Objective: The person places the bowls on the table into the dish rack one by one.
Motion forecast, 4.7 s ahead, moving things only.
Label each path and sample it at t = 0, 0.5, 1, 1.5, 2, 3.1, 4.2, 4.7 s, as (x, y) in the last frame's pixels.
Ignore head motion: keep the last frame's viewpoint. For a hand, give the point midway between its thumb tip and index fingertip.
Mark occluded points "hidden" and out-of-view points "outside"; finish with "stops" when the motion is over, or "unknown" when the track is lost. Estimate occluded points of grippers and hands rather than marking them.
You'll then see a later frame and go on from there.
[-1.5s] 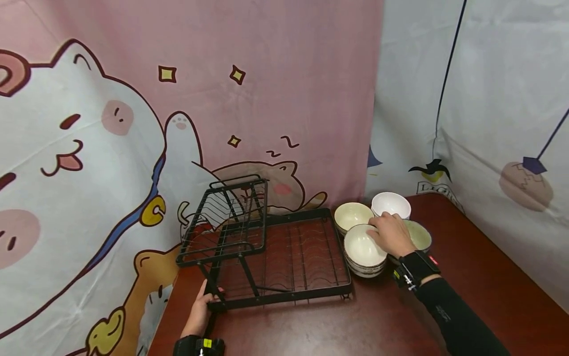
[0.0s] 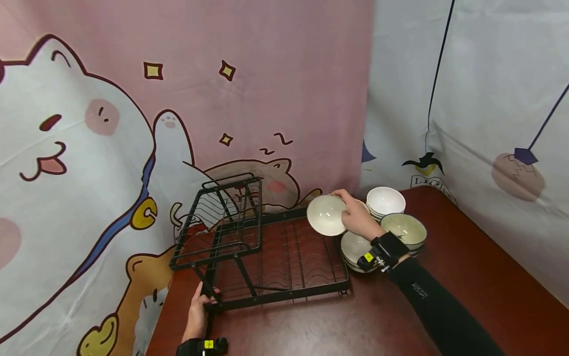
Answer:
white bowl with dark rim: (326, 215) (291, 213) (272, 222) (267, 226) (264, 229) (267, 228) (270, 223) (270, 223)
right hand: (339, 204) (292, 209) (271, 217) (265, 224) (266, 224) (272, 222) (364, 231) (363, 230)

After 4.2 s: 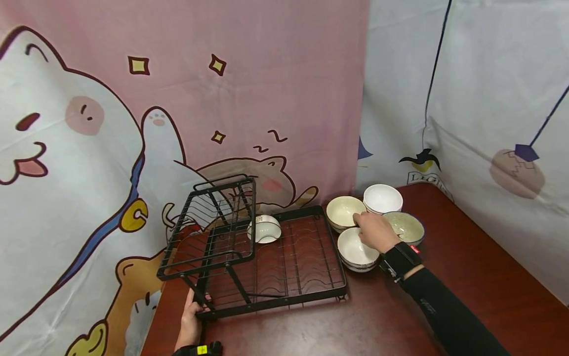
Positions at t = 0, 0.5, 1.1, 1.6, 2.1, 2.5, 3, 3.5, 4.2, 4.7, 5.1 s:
white bowl with dark rim: (356, 248) (356, 248) (356, 244) (366, 198) (360, 201) (327, 206) (275, 229) (261, 235) stops
right hand: (361, 231) (360, 229) (359, 225) (376, 189) (372, 194) (337, 196) (277, 224) (260, 234) stops

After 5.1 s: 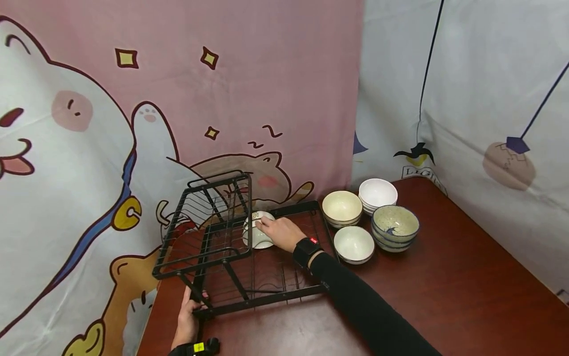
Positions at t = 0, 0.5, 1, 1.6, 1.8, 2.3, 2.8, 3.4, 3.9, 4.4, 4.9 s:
white bowl with dark rim: (354, 244) (354, 244) (354, 244) (354, 244) (354, 244) (346, 245) (346, 246) (344, 248) (343, 238) (336, 224) (302, 227)
right hand: (258, 230) (259, 229) (261, 230) (305, 215) (337, 218) (355, 225) (353, 220) (348, 225) (348, 220) (348, 208) (310, 215)

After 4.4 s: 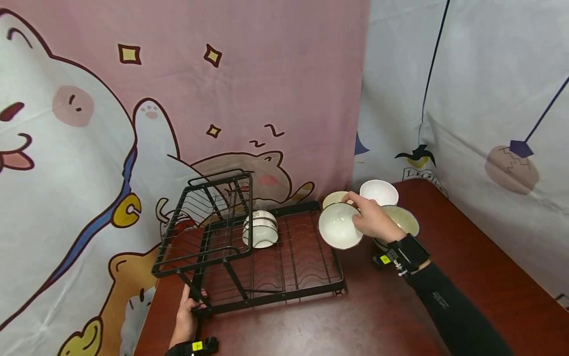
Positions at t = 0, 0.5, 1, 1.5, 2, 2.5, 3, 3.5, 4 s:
white bowl with dark rim: (340, 225) (306, 227) (254, 239) (252, 240) (255, 243) (256, 244) (255, 243) (255, 244) (261, 244)
right hand: (350, 209) (312, 215) (257, 245) (249, 248) (250, 245) (252, 241) (253, 242) (248, 242) (267, 226)

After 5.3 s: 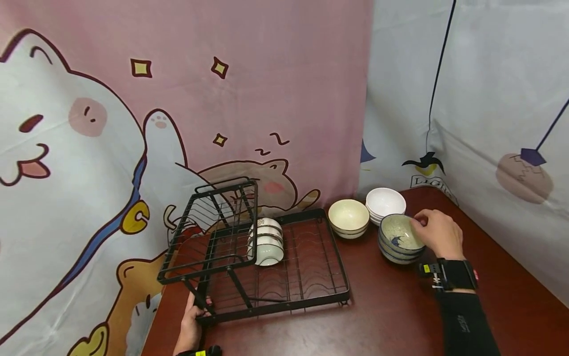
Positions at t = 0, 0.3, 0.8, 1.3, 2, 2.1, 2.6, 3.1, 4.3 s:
green bowl with blue pattern: (401, 233) (400, 233) (404, 226) (427, 198) (387, 208) (375, 213) (292, 239) (260, 262) (263, 262)
right hand: (416, 222) (416, 226) (424, 216) (429, 202) (398, 205) (385, 208) (301, 231) (265, 260) (264, 254)

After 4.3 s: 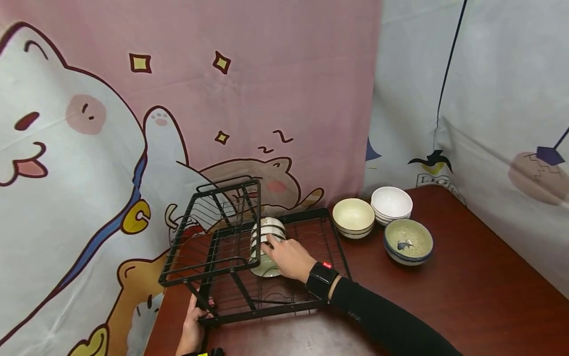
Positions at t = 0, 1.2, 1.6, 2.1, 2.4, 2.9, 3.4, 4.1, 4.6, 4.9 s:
green bowl with blue pattern: (408, 240) (408, 240) (408, 240) (408, 240) (408, 240) (404, 240) (401, 237) (418, 213) (409, 212) (390, 217)
right hand: (267, 255) (283, 241) (330, 212) (404, 207) (416, 222) (420, 230) (424, 224) (429, 204) (422, 204) (403, 204)

